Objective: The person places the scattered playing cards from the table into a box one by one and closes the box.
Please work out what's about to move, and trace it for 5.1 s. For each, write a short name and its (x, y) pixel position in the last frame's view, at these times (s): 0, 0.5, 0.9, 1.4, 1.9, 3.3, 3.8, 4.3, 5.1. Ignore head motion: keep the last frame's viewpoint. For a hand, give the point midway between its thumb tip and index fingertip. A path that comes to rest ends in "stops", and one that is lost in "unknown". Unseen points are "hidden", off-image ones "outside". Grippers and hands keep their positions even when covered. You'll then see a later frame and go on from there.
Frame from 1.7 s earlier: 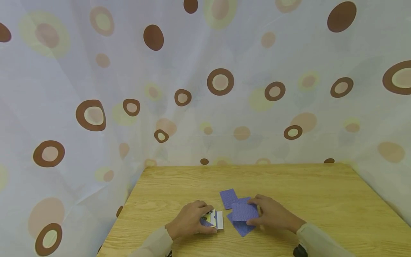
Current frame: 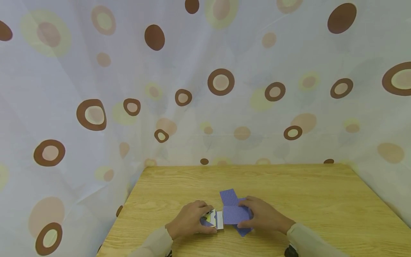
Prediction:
blue-backed playing card: (236, 215) (234, 214) (229, 218) (228, 218) (228, 219) (221, 217) (218, 220) (217, 217) hidden
right hand: (241, 211) (238, 211) (234, 214) (233, 214) (231, 214) (225, 212) (224, 215) (221, 214) (222, 217)

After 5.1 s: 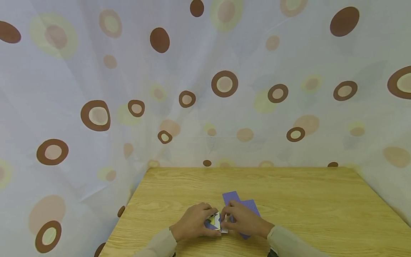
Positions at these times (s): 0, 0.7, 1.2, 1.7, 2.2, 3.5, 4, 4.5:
right hand: (225, 220) (243, 205) (251, 207) (258, 206) (261, 206) (257, 206) stops

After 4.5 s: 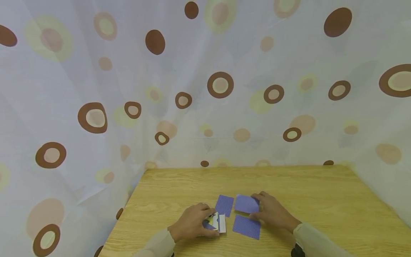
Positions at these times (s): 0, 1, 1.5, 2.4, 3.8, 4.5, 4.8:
blue-backed playing card: (247, 205) (242, 207) (240, 208) (235, 215) (226, 222) stops
right hand: (253, 203) (248, 204) (246, 206) (241, 213) (229, 218) (225, 218) (228, 216)

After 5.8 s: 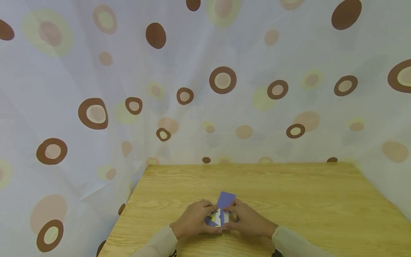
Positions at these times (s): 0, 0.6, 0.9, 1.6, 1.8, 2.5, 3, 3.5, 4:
blue-backed playing card: (226, 201) (226, 201) (226, 201) (225, 202) (226, 202) (227, 205) (235, 202) (236, 202) (242, 205)
right hand: (227, 213) (227, 216) (227, 209) (228, 201) (228, 201) (231, 201) (240, 202) (238, 199) (243, 202)

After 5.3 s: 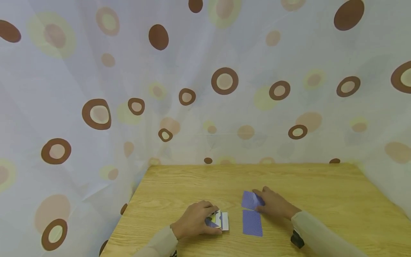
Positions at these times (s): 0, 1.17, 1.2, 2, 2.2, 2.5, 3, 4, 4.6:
blue-backed playing card: (253, 201) (253, 202) (253, 202) (249, 206) (248, 207) (246, 208) (244, 211) (237, 216) (235, 220)
right hand: (255, 198) (257, 202) (257, 202) (254, 205) (253, 206) (251, 207) (248, 209) (241, 214) (239, 217)

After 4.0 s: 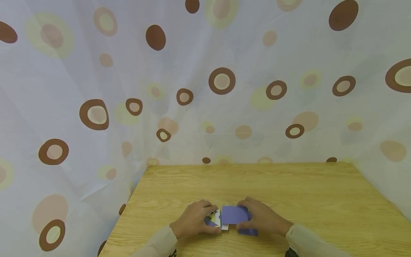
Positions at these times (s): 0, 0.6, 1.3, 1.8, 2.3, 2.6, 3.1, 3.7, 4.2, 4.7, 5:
blue-backed playing card: (235, 215) (233, 219) (228, 218) (225, 219) (225, 220) (224, 219) (221, 218) hidden hidden hidden hidden
blue-backed playing card: (248, 229) (248, 229) (248, 229) (248, 229) (248, 229) (248, 229) (248, 229) (248, 229) (246, 224) (252, 224) (253, 220)
right hand: (239, 213) (237, 216) (228, 216) (224, 216) (232, 215) (228, 215) (225, 216) (228, 211) (245, 212) (251, 217) (256, 214)

